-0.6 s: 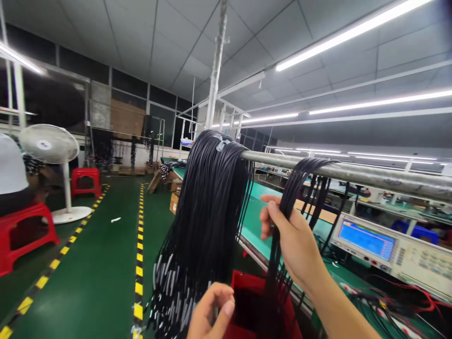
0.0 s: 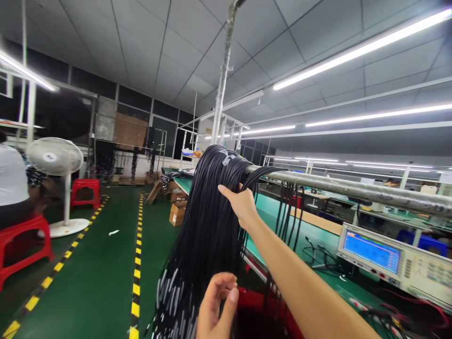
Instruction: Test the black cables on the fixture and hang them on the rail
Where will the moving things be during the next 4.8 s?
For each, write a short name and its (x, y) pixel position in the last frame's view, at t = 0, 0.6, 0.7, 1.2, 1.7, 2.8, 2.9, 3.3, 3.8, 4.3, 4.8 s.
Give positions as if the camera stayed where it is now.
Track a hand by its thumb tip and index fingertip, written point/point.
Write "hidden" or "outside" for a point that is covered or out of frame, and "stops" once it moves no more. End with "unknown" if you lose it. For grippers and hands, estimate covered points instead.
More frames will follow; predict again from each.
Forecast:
bunch of black cables: (247, 193) (251, 187) (251, 185) (242, 187) (268, 202) (331, 230) (330, 231) (330, 231) (332, 231) (329, 233) (327, 234)
left hand: (234, 287)/(233, 280) (211, 246)/(211, 234) (218, 219)/(215, 204) (243, 191)/(239, 173) (267, 211)/(267, 185) (360, 250)/(349, 239) (358, 248)/(348, 243) (364, 252)/(349, 249) (363, 253)/(350, 250) (354, 249)/(342, 243) (353, 250)/(341, 243)
right hand: (223, 187)/(225, 183) (231, 178)/(231, 174) (230, 174)/(231, 170) (235, 176)/(236, 174) (266, 184)/(264, 178) (355, 235)/(344, 233) (377, 234)/(364, 233) (351, 234)/(343, 235) (362, 237)/(354, 238) (382, 236)/(369, 246) (371, 229)/(355, 233)

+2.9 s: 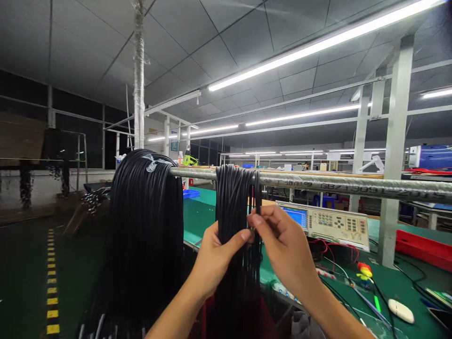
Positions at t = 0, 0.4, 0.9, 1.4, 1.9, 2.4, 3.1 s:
left hand: (250, 229)/(249, 227) (254, 231)/(250, 231) (254, 232)/(250, 232) (249, 231)/(247, 227) (249, 232)/(246, 228) (251, 234)/(246, 234) (244, 189)/(236, 193)
right hand: (261, 214)/(257, 215) (247, 220)/(246, 221) (252, 220)/(252, 221) (266, 214)/(262, 224) (260, 211)/(256, 216) (243, 222)/(239, 218) (248, 172)/(234, 180)

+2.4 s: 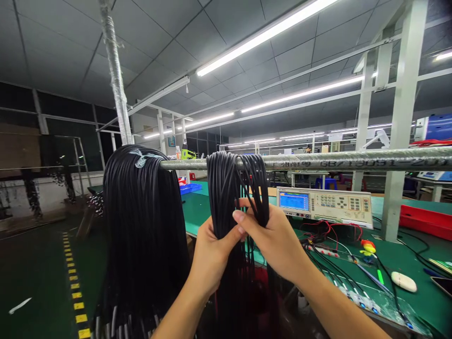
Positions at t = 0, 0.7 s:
left hand: (246, 223)/(242, 223) (234, 176)/(227, 181)
right hand: (236, 211)/(234, 207) (233, 155)/(219, 166)

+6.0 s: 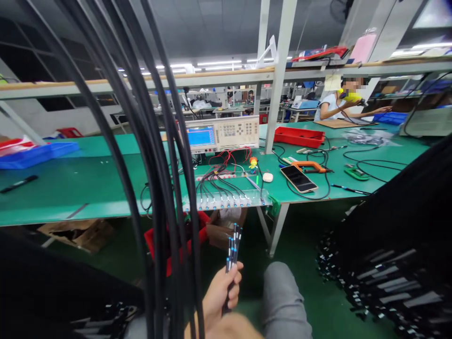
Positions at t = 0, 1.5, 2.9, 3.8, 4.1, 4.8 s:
bunch of black cables: (230, 278) (234, 257) (234, 256) (228, 257) stops
left hand: (238, 263)/(242, 267) (238, 242)/(240, 241) (238, 241)/(242, 243) (231, 239)/(233, 236) stops
right hand: (231, 321)/(224, 290) (251, 210)/(248, 215) (249, 206)/(246, 207) (240, 213)/(238, 212) (241, 211)/(239, 210) (243, 210)/(242, 209)

